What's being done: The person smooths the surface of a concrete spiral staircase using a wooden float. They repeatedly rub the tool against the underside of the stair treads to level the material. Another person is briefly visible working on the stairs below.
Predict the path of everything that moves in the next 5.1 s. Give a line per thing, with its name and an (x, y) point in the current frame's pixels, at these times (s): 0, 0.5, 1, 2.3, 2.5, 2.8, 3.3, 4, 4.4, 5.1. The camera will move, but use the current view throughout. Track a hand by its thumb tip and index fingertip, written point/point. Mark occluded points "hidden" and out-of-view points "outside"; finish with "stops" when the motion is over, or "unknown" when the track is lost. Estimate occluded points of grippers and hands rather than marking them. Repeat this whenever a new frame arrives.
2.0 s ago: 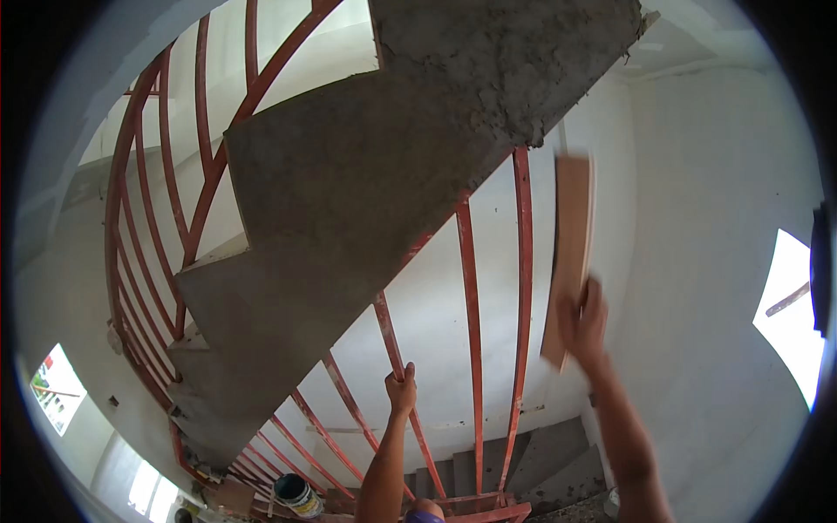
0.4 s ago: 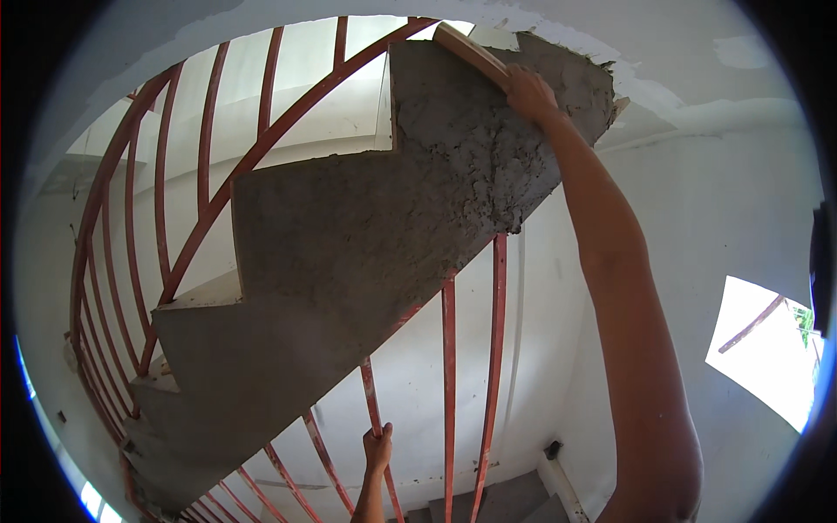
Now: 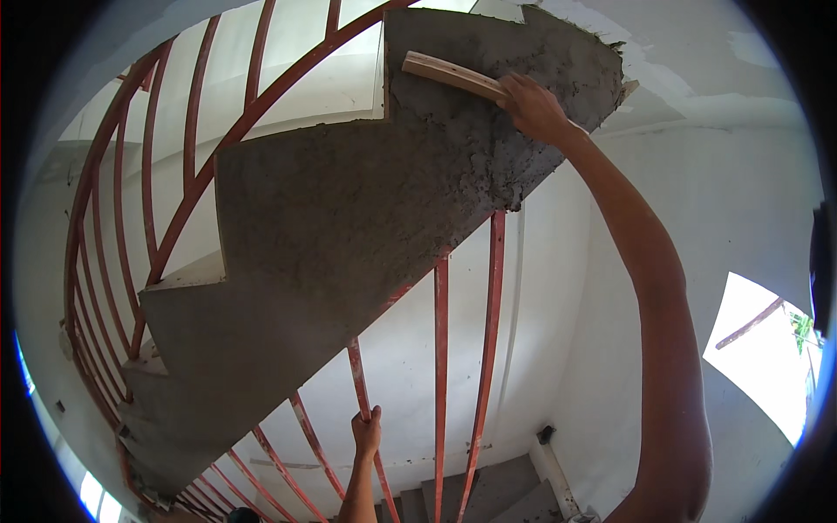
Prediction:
long wooden float: (497, 90) (498, 63) (470, 36) (577, 123) (569, 128) (522, 171) (531, 165) (537, 135) (520, 166) (495, 131)
right hand: (507, 97)/(505, 83) (495, 71)/(488, 49) (473, 43)/(461, 26) (569, 122)/(571, 96) (561, 127)/(578, 97) (510, 173)/(523, 131) (527, 170)/(534, 132) (535, 146)/(529, 123) (521, 169)/(514, 156) (502, 136)/(489, 126)

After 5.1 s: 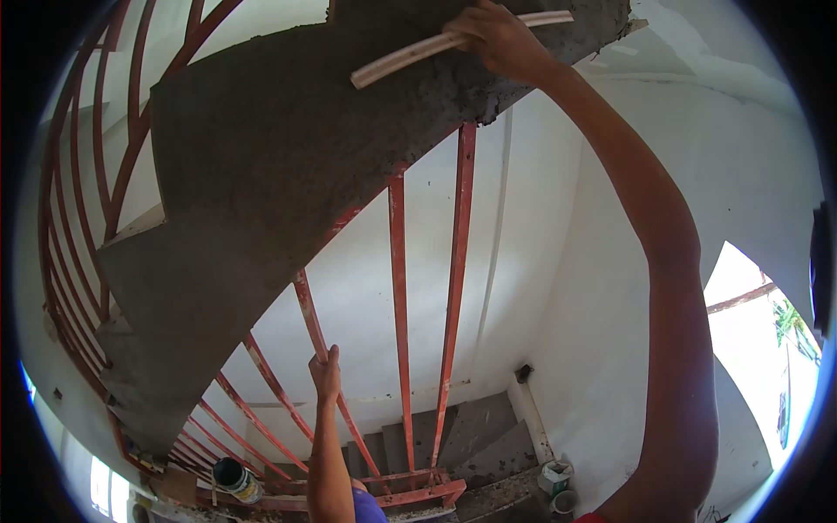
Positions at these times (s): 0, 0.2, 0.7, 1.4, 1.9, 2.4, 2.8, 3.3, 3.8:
long wooden float: (460, 38) (485, 88) (480, 76) (532, 49) (375, 46) (474, 40) (575, 30) (568, 23) (580, 31)
right hand: (468, 43)/(453, 32) (492, 93)/(478, 82) (486, 78)/(472, 69) (518, 37)/(519, 21) (362, 49)/(374, 6) (464, 56)/(487, 7) (566, 26)/(595, 5) (560, 24)/outside (571, 42)/(588, 5)

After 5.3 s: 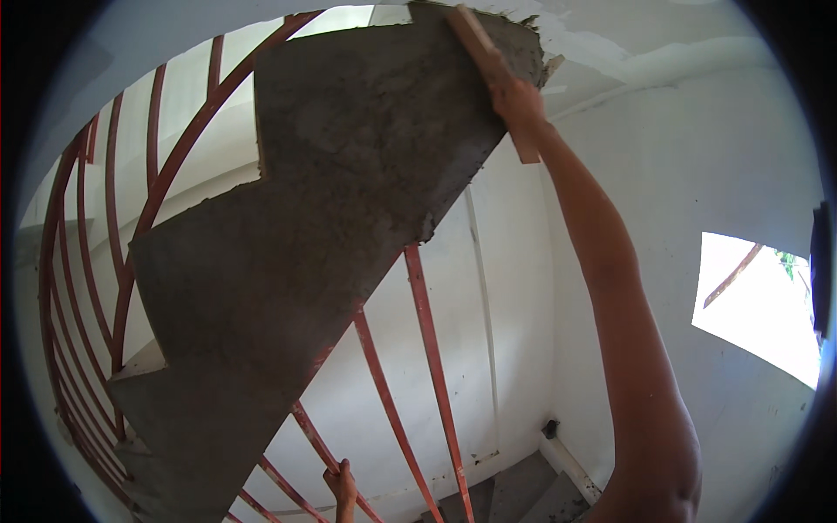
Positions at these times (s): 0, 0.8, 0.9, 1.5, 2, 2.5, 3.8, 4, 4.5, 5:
long wooden float: (501, 81) (453, 121) (491, 94) (437, 114) (457, 103) (374, 204) (338, 290) (276, 243) (303, 291) (220, 296)
left hand: (344, 461)/(345, 474) (348, 458)/(349, 472) (352, 458)/(352, 471) (347, 460)/(348, 473) (347, 461)/(347, 475) (351, 458)/(352, 471) (353, 456)/(356, 467) (358, 452)/(360, 461) (350, 457)/(353, 466) (349, 455)/(351, 467)
right hand: (495, 90)/(499, 53) (454, 141)/(449, 103) (482, 108)/(487, 68) (447, 138)/(435, 97) (450, 111)/(450, 68) (407, 206)/(365, 195) (364, 271)/(320, 285) (295, 230)/(258, 239) (323, 275)/(296, 283) (258, 309)/(214, 285)

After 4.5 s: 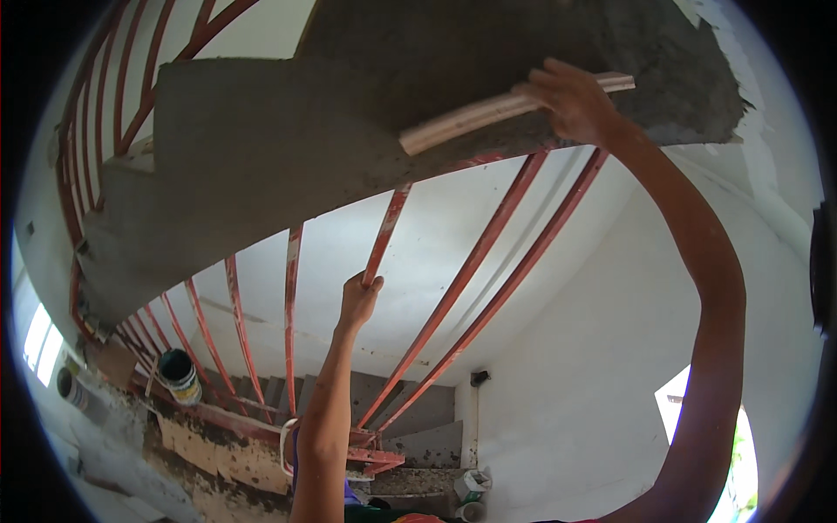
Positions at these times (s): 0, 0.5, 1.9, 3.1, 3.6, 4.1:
long wooden float: (518, 102) (459, 38) (678, 100) (723, 127) (683, 105) (719, 138)
left hand: (379, 279)/(373, 290) (376, 277)/(368, 290) (363, 283)/(355, 294) (373, 276)/(365, 283) stops
right hand: (545, 107)/(524, 91) (483, 79)/(467, 26) (667, 108)/(671, 96) (724, 123)/(735, 115) (672, 107)/(681, 97) (716, 132)/(724, 131)

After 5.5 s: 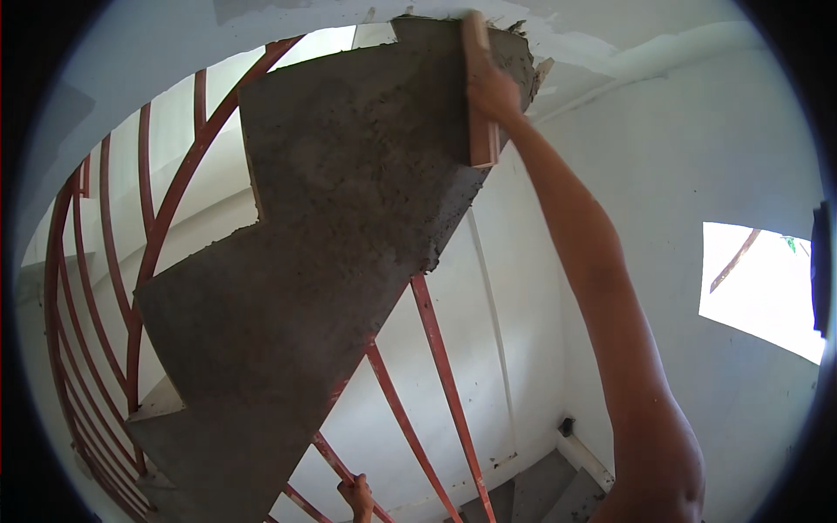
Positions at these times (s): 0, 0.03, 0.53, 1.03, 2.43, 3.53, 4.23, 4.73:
long wooden float: (481, 89) (471, 91) (466, 89) (492, 101) (550, 100) (541, 89) (504, 124) (526, 96)
right hand: (473, 83)/(485, 58) (465, 87)/(477, 61) (452, 96)/(463, 92) (484, 99)/(494, 86) (547, 93)/(553, 73) (537, 86)/(542, 60) (503, 132)/(500, 98) (518, 93)/(519, 70)

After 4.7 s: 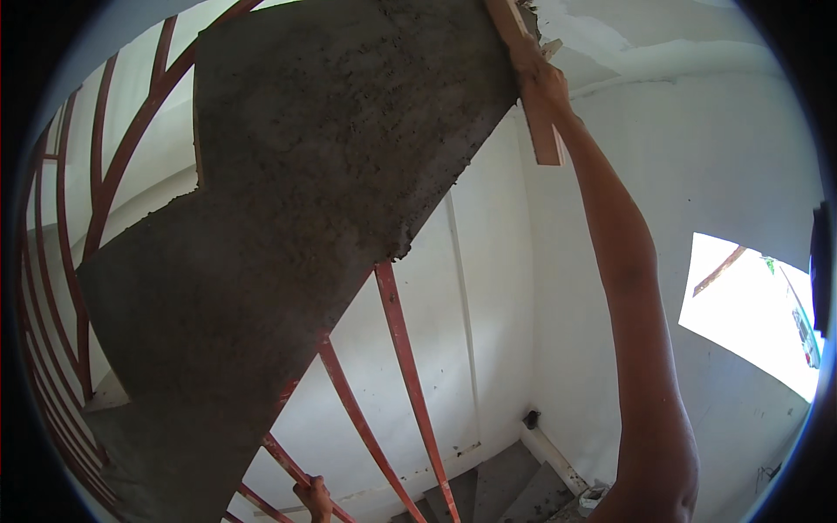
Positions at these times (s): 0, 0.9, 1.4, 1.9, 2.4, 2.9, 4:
long wooden float: (531, 72) (491, 88) (483, 97) (418, 155) (456, 99) (455, 102) (376, 180)
right hand: (522, 68)/(526, 44) (478, 82)/(479, 47) (475, 107)/(474, 99) (423, 169)/(406, 122) (444, 91)/(442, 79) (448, 105)/(435, 84) (407, 168)/(381, 162)

